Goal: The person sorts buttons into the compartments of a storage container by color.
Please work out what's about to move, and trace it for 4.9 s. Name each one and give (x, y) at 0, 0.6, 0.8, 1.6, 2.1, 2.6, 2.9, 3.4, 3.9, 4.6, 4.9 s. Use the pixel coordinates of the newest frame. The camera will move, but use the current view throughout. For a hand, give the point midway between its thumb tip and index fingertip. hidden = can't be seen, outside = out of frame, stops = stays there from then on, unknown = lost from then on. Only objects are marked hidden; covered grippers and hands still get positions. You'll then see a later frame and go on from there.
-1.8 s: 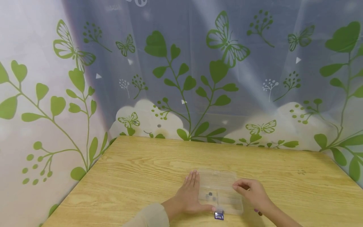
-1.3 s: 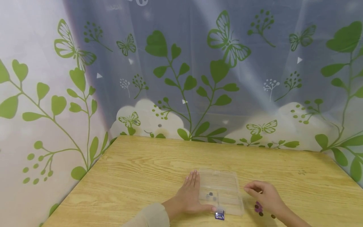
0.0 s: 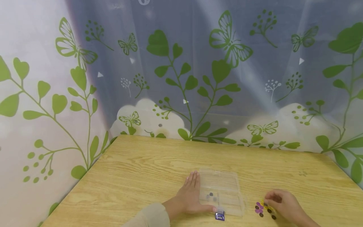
gray button: (266, 204) (266, 204) (266, 204) (265, 203) (265, 202) (263, 199) (260, 195) (252, 192) (242, 189) (228, 187) (223, 186)
right hand: (260, 196) (260, 199) (260, 200) (261, 198) (261, 195) (260, 193) (257, 191) (251, 188) (241, 185) (228, 183) (224, 183)

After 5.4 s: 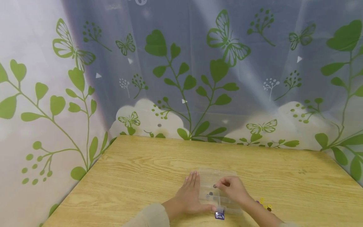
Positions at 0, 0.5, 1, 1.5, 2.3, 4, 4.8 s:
gray button: (215, 186) (208, 187) (206, 190) (207, 193) stops
right hand: (215, 182) (209, 184) (207, 186) (206, 186) (215, 184) (242, 191) (255, 201)

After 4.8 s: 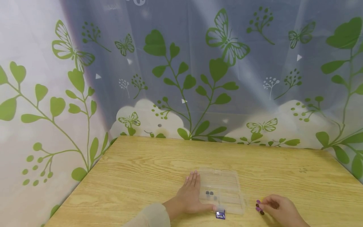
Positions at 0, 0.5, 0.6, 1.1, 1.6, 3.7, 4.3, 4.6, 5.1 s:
dark brown button: (262, 212) (262, 212) (262, 212) (262, 212) (262, 211) (245, 194) (233, 191) (230, 192) (229, 193)
right hand: (256, 200) (258, 207) (258, 207) (257, 207) (257, 207) (242, 189) (231, 187) (228, 187) (227, 188)

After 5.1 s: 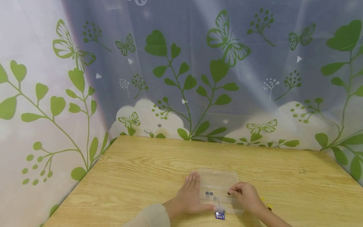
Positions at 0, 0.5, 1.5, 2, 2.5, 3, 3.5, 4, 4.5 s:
right hand: (227, 188) (227, 189) (235, 186) (242, 188) (248, 190) (254, 193) (259, 196) (264, 199) (268, 203)

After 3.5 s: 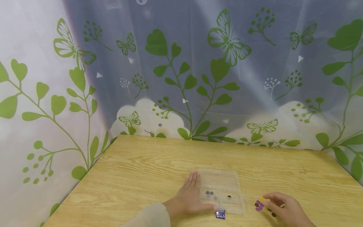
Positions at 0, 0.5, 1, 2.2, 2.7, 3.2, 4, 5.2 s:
dark brown button: (274, 214) (274, 214) (274, 214) (274, 213) (275, 213) (274, 212) (271, 209) (255, 200)
right hand: (259, 195) (264, 198) (268, 202) (269, 208) (269, 209) (268, 208) (267, 202) (253, 197)

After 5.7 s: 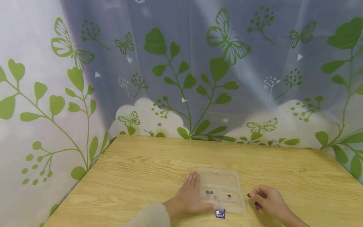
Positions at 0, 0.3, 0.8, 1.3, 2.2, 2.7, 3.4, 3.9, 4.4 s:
dark brown button: (249, 195) (245, 194) (238, 193) (236, 194) (235, 198) stops
right hand: (247, 192) (243, 190) (237, 189) (235, 191) (238, 188) (245, 190) (257, 193) (263, 198) (264, 203)

